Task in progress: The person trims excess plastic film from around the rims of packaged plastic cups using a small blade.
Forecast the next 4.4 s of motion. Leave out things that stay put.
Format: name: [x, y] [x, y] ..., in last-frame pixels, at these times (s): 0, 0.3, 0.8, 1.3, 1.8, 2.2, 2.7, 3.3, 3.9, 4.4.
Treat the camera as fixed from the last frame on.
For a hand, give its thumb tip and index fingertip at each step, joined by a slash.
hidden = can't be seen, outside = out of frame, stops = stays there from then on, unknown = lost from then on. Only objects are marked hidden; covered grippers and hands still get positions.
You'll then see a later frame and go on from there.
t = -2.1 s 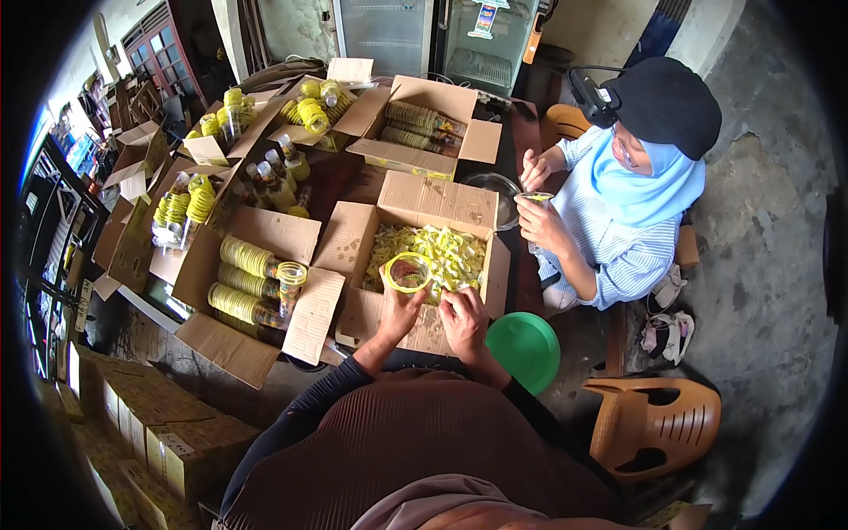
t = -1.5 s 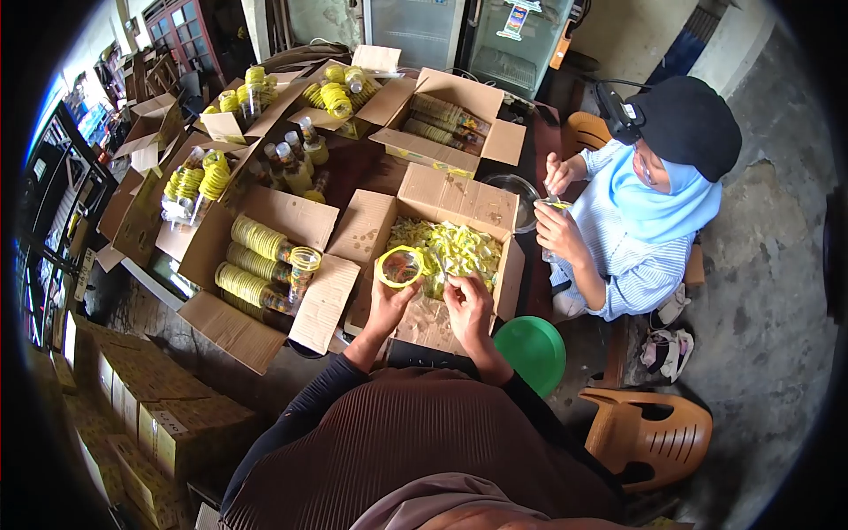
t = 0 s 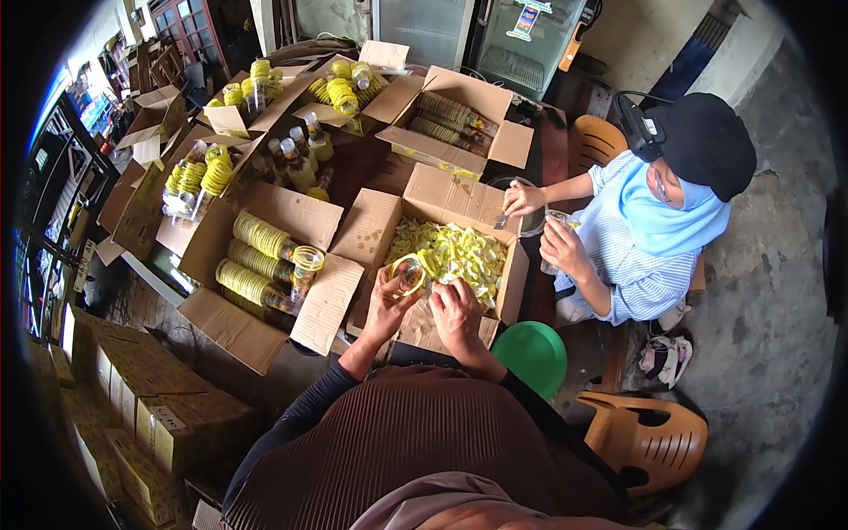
clear plastic cup with yellow rim: [407, 276] [406, 277] [411, 280] [415, 282] [411, 274] [414, 278] [409, 275] [415, 276] [424, 278] [424, 272]
right hand: [433, 289]/[436, 282] [431, 288]/[434, 280] [440, 294]/[439, 286] [438, 290]/[439, 284] [445, 294]/[447, 289] [440, 290]/[441, 285] [437, 296]/[439, 289] [447, 290]/[449, 282] [449, 291]/[450, 285] [454, 292]/[457, 286]

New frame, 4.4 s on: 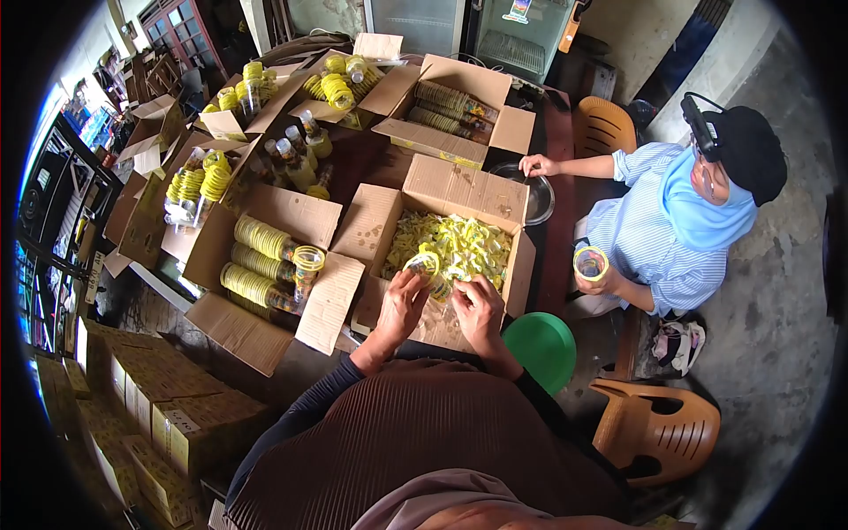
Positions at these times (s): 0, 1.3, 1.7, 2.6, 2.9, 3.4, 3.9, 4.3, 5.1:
clear plastic cup with yellow rim: [423, 269] [422, 272] [433, 285] [423, 274] [422, 274] [425, 275] [432, 285] [428, 276] [422, 278]
left hand: [427, 286]/[427, 279] [429, 284]/[427, 281] [437, 295]/[438, 291] [428, 284]/[422, 284] [432, 286]/[429, 283] [431, 288]/[431, 284] [438, 304]/[442, 298] [430, 293]/[434, 287] [430, 292]/[431, 288]

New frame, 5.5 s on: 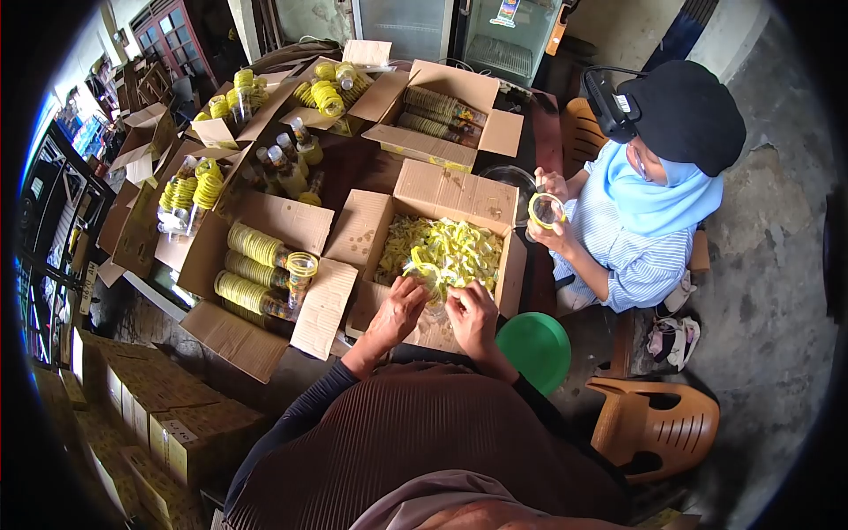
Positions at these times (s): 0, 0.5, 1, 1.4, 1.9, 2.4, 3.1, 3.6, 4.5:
clear plastic cup with yellow rim: [421, 280] [428, 285] [427, 286] [422, 291] [415, 308] [410, 298] [408, 302] [397, 265] [413, 276]
small metal blade: [444, 290] [452, 286] [450, 288] [452, 281] [459, 283] [439, 301] [431, 298] [432, 267] [432, 291]
left hand: [426, 297]/[427, 290] [429, 298]/[429, 292] [428, 303]/[426, 276] [427, 308]/[411, 272] [426, 317]/[421, 287] [414, 310]/[406, 279] [413, 316]/[407, 285] [408, 273]/[388, 256] [423, 284]/[417, 285]
right hand: [449, 295]/[453, 288] [455, 293]/[459, 286] [449, 296]/[454, 291] [459, 293]/[463, 288] [465, 295]/[469, 289] [454, 311]/[454, 302] [448, 309]/[448, 301] [443, 279]/[446, 273] [437, 296]/[439, 291]

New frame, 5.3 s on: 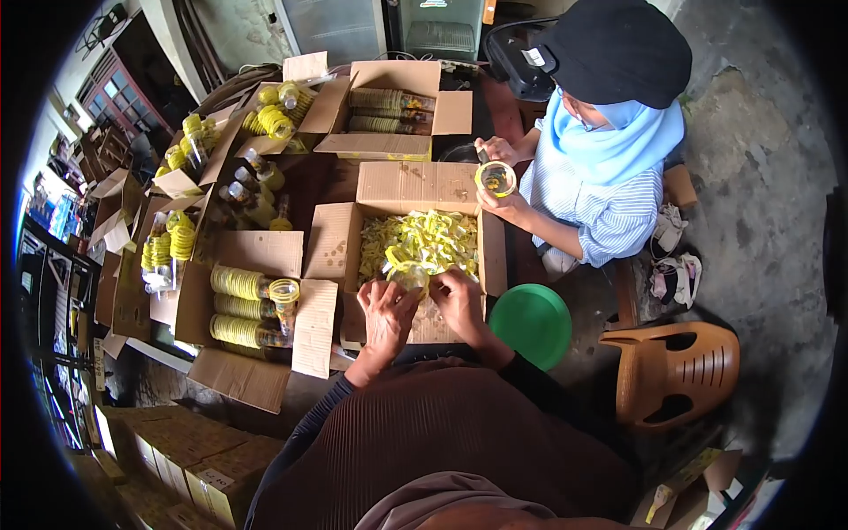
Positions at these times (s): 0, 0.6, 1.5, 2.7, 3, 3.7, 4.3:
clear plastic cup with yellow rim: [408, 281] [324, 272] [286, 293] stops
small metal blade: [432, 280] [443, 287] [448, 291] [447, 323] [447, 330] [442, 329] [444, 321]
clear plastic cup with yellow film edge: [399, 258] [399, 258] [399, 258] [391, 262] [382, 263] [359, 254] [339, 247]
clear plastic cup with yellow film edge: [387, 265] [387, 265] [387, 265] hidden hidden [367, 273] [374, 269]
left hand: [416, 297]/[416, 289] [328, 285]/[337, 276] [299, 305]/[290, 291] [385, 261]/[386, 261] [377, 262]/[380, 262] [363, 259]/[352, 246] [354, 251]/[327, 226]
right hand: [431, 282]/[433, 278] [451, 298]/[453, 292] [456, 301]/[459, 295] unknown

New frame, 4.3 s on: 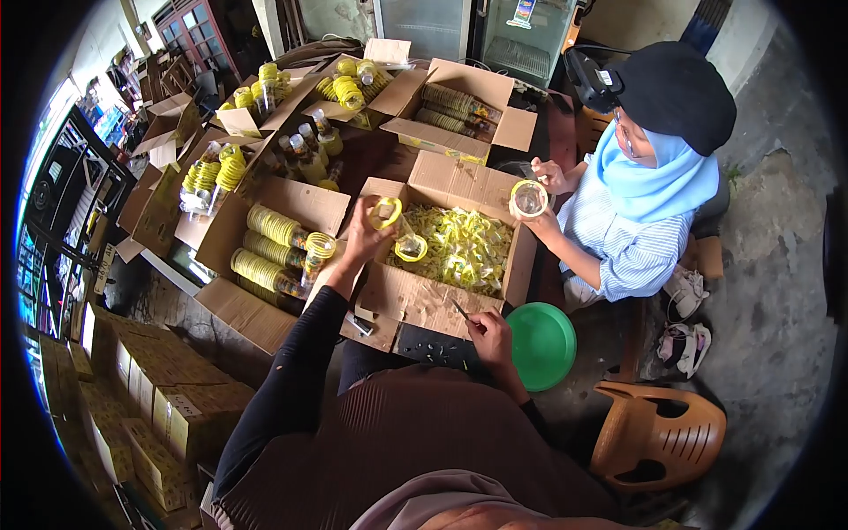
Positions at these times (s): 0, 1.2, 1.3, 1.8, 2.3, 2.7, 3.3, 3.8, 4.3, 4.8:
small metal blade: [461, 311] [452, 302] [449, 304] [418, 271] [379, 245] [369, 239] [363, 220] [397, 232] [399, 237] [412, 245]
clear plastic cup with yellow film edge: [384, 215] [214, 380] [199, 362] [289, 230] [305, 215] [306, 216] [312, 198] [360, 223] [357, 215] [370, 232]
left hand: [396, 223]/[378, 193] [208, 360]/[189, 381] [193, 342]/[172, 359] [327, 247]/[301, 212] [348, 230]/[342, 196] [342, 233]/[342, 196] [341, 229]/[349, 201] [376, 251]/[382, 223] [377, 243]/[390, 222] [393, 253]/[394, 219]
right hand: [469, 319]/[472, 317] [459, 312]/[462, 306] [457, 312]/[460, 307] [428, 285]/[431, 277] [397, 259]/[389, 245] [391, 254]/[380, 236] [382, 234]/[373, 215] [405, 241]/[403, 238] [410, 242]/[408, 234] [421, 256]/[418, 246]

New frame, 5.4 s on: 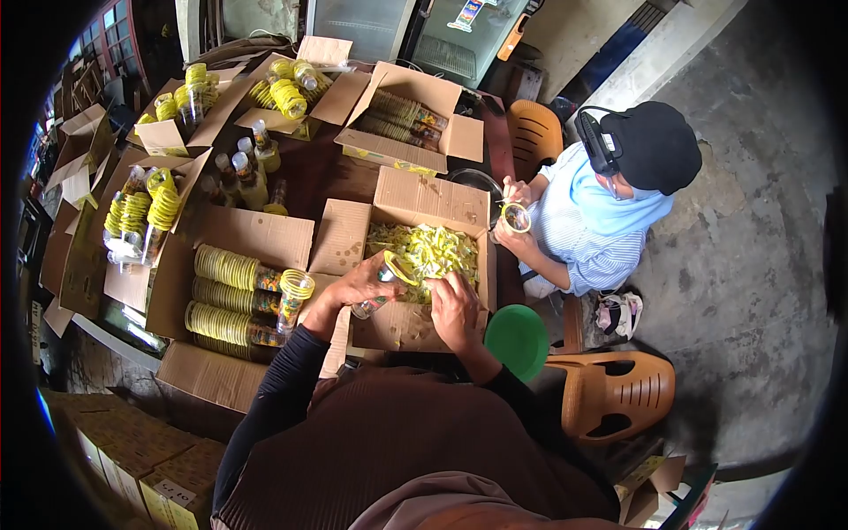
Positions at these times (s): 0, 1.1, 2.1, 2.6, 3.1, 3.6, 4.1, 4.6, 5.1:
small metal blade: [421, 280] [424, 294] [418, 309] [418, 300] [420, 298] [429, 294] [428, 302] [427, 303] [417, 305]
clear plastic cup with yellow film edge: [391, 274] [397, 278] [400, 289] [396, 287] [395, 291] [404, 287] [406, 292] [403, 293] [395, 294]
left hand: [400, 287]/[402, 261] [401, 297]/[388, 252] [405, 310]/[397, 262] [401, 306]/[396, 264] [397, 307]/[401, 283] [410, 302]/[404, 272] [415, 310]/[408, 279] [410, 307]/[399, 283] [400, 306]/[394, 289]
right hand: [432, 288]/[428, 280] [440, 299]/[434, 291] [430, 315]/[424, 304] [428, 305]/[425, 299] [427, 303]/[428, 299] [434, 299]/[436, 296] [435, 305]/[433, 298] [435, 309]/[432, 304] [424, 307]/[423, 304]

